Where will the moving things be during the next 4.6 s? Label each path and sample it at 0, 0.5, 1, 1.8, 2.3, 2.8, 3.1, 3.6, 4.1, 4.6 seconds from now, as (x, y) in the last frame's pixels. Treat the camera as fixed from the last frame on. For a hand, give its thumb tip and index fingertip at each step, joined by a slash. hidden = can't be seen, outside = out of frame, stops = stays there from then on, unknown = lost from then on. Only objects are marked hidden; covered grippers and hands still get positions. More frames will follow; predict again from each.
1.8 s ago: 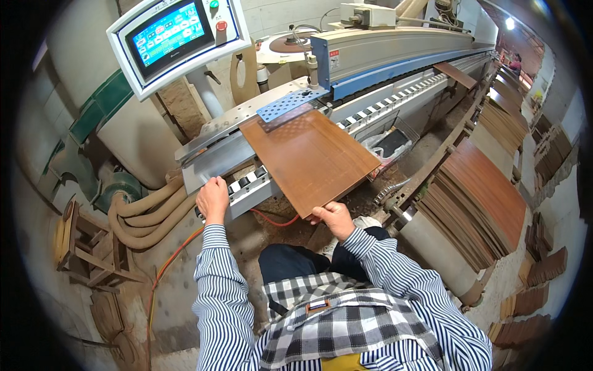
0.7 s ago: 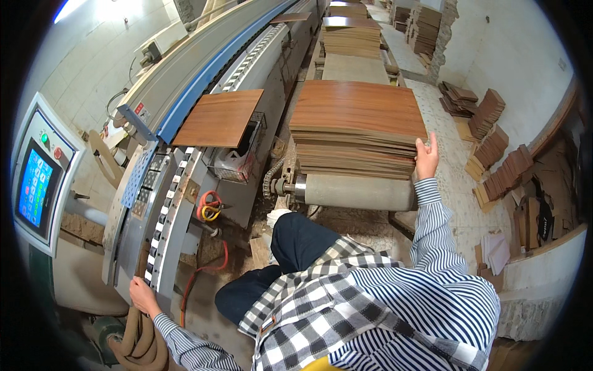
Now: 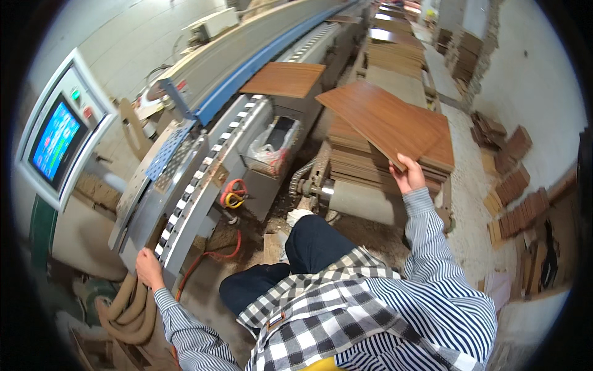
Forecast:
brown wood-grain panel: (382, 121) (300, 161) (186, 218) (188, 198) (191, 185) (279, 80) stops
brown wood-grain panel: (438, 144) (438, 144) (438, 144) (438, 144) (438, 144) (438, 144) (438, 144) (388, 125) (371, 143) (284, 174)
right hand: (402, 156)/(399, 153) (359, 212)/(347, 197) (230, 259)/(220, 258) (228, 238)/(228, 243) (241, 213)/(244, 223) (307, 168)/(299, 167) (442, 170)/(452, 161) (437, 164)/(432, 170) (399, 182)/(389, 179) (356, 213)/(348, 192)

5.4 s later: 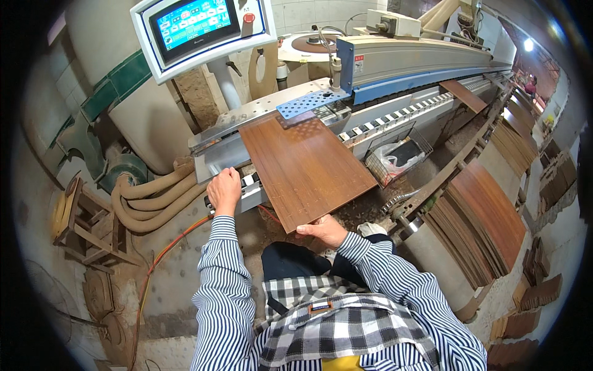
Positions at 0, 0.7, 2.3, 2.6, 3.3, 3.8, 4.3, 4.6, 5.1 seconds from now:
brown wood-grain panel: (307, 168) (339, 153) (454, 112) stops
brown wood-grain panel: (489, 209) (489, 209) (489, 213) (482, 208) (353, 178) (299, 168) (316, 162) (330, 156) (456, 114)
right hand: (299, 229)/(294, 218) (340, 204)/(335, 207) (464, 250)/(463, 248) (462, 238)/(460, 232) (368, 233)/(365, 225) (302, 226)/(295, 220) (317, 217)/(310, 218) (334, 207)/(331, 212) (391, 183)/(385, 190)

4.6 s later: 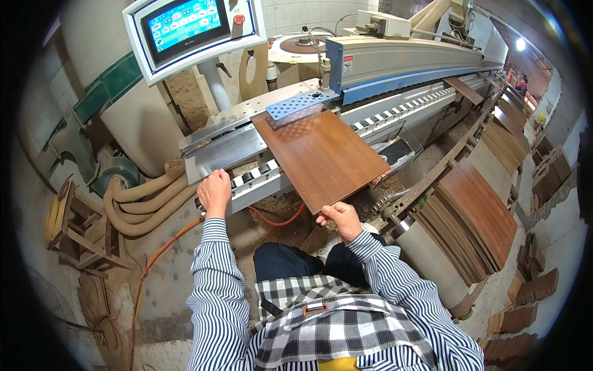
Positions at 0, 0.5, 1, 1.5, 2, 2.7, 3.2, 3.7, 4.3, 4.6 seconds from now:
brown wood-grain panel: (321, 156) (483, 93) stops
brown wood-grain panel: (482, 206) (482, 206) (482, 206) (476, 197) (463, 201) (326, 173) (292, 169) (312, 163) (361, 144) (438, 113)
right hand: (325, 207)/(322, 213) (382, 183)/(377, 189) (496, 263)/(504, 263) (484, 252)/(484, 252) (455, 244)/(455, 237) (347, 228)/(342, 215) (285, 232)/(277, 232) (307, 219)/(304, 225) (362, 188)/(357, 195) (423, 206)/(421, 200)

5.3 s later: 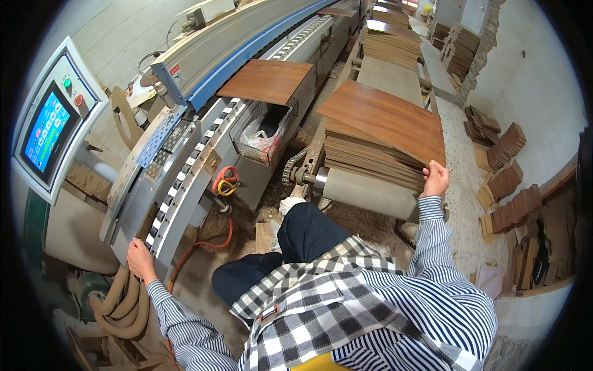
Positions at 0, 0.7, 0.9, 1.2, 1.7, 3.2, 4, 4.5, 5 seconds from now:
brown wood-grain panel: (385, 121) (368, 130) (342, 138) (232, 171) (148, 226) (258, 68) stops
brown wood-grain panel: hidden (383, 128) (383, 128) (383, 128) (383, 128) (383, 128) (381, 122) (356, 139) (234, 176)
right hand: (433, 162)/(433, 163) (391, 173)/(389, 164) (384, 187)/(379, 174) (312, 201)/(303, 185) (213, 264)/(208, 261) (283, 161)/(278, 165) (426, 164)/(427, 164) (379, 184)/(376, 172) (307, 210)/(298, 194)

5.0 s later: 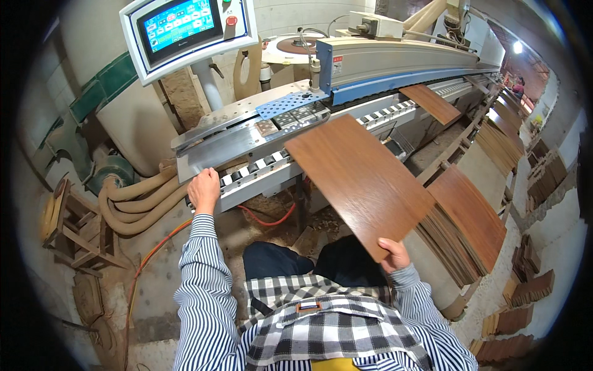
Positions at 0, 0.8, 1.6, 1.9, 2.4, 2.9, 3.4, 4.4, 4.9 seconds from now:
brown wood-grain panel: (359, 181) (288, 167) (315, 156) (343, 145) (468, 94) stops
brown wood-grain panel: (471, 211) (471, 211) (471, 211) (471, 211) (471, 211) (468, 209) (455, 213) (287, 171) (293, 165)
right hand: (381, 242)/(380, 225) (285, 223)/(279, 228) (321, 201)/(316, 210) (352, 186)/(347, 194) (470, 250)/(481, 247) (475, 264)/(475, 265) (442, 256)/(442, 248) (285, 228)/(277, 221) (287, 222)/(281, 223)

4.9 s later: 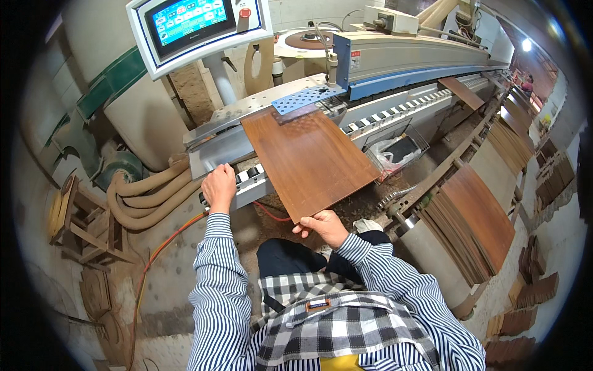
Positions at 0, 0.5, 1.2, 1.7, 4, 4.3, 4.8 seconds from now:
brown wood-grain panel: (310, 161) (337, 153) (478, 91) stops
brown wood-grain panel: (482, 211) (482, 211) (482, 211) (480, 212) (305, 164) (326, 155) (354, 144)
right hand: (304, 219)/(297, 220) (328, 204)/(323, 212) (414, 186)/(404, 185) (495, 266)/(498, 267) (294, 222)/(289, 223) (320, 207)/(313, 209) (354, 188)/(348, 195)

